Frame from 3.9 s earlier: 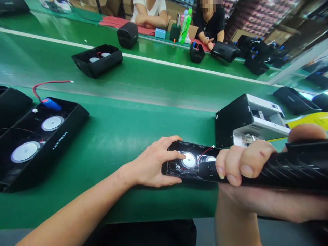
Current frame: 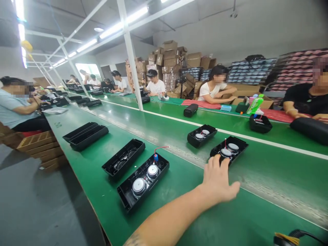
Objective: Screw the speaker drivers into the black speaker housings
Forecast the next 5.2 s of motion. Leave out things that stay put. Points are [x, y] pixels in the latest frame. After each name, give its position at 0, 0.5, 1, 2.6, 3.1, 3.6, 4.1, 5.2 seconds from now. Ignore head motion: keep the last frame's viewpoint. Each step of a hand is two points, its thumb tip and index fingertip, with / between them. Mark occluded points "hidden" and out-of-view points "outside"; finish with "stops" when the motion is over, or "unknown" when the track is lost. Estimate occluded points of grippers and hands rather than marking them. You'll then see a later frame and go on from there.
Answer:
black speaker housing with two drivers: [229, 151] [243, 153] stops
black speaker housing with two drivers: [144, 182] [149, 178] [169, 225] outside stops
round silver speaker driver: [153, 171] [153, 171] [179, 219] outside stops
left hand: [242, 188]/[228, 160] [141, 193]/[133, 174] [146, 236]/[153, 204] [207, 208]/[212, 202] [203, 211]/[207, 201] [207, 214]/[211, 204] outside/[216, 244] outside

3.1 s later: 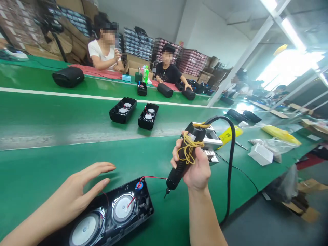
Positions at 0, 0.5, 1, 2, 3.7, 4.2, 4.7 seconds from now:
black electric screwdriver with yellow bands: [184, 159] [208, 157] [180, 143] [137, 162] hidden hidden [138, 160]
left hand: [109, 181]/[114, 169] [108, 182]/[115, 169] [121, 218]/[126, 194] [126, 223]/[130, 197] [121, 211]/[130, 189] [121, 195]/[130, 184] [106, 167]/[112, 169]
right hand: [200, 145]/[186, 135] [233, 150]/[201, 132] [209, 112]/[172, 112] [147, 161]/[126, 151] unknown

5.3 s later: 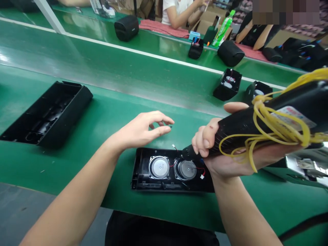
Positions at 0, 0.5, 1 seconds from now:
black electric screwdriver with yellow bands: [259, 124] [274, 131] [288, 131]
left hand: [171, 129]/[174, 126] [169, 148]/[174, 147] [169, 149]/[177, 142]

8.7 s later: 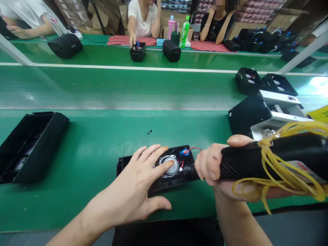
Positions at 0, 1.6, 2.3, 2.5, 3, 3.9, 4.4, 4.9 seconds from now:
black electric screwdriver with yellow bands: hidden hidden hidden hidden [228, 154] [234, 156] stops
round silver speaker driver: [170, 165] [170, 165] [170, 165] [170, 165] [170, 165] [172, 162] [180, 158] [175, 161]
left hand: [170, 199]/[174, 162] [166, 191]/[173, 164] [181, 182]/[181, 181] [164, 157]/[163, 160] [145, 133]/[147, 132] [166, 167]/[173, 152] [174, 179]/[146, 145] [172, 169]/[176, 152]

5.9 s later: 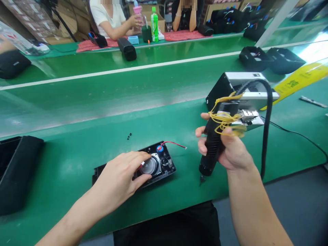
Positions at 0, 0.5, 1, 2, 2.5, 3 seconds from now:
black electric screwdriver with yellow bands: [218, 135] [223, 127] [213, 131] [210, 140] [212, 145] [206, 143]
right hand: [227, 128]/[206, 119] [247, 106]/[214, 112] [237, 110]/[207, 115] [205, 141]/[198, 130] [208, 136]/[199, 128] [201, 137]/[191, 132]

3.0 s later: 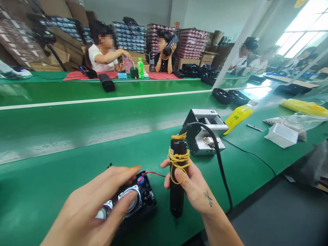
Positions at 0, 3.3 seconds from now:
black electric screwdriver with yellow bands: [178, 174] [195, 159]
left hand: [133, 194]/[140, 173] [127, 209]/[129, 212]
right hand: [173, 168]/[167, 162] [224, 125]/[186, 89]

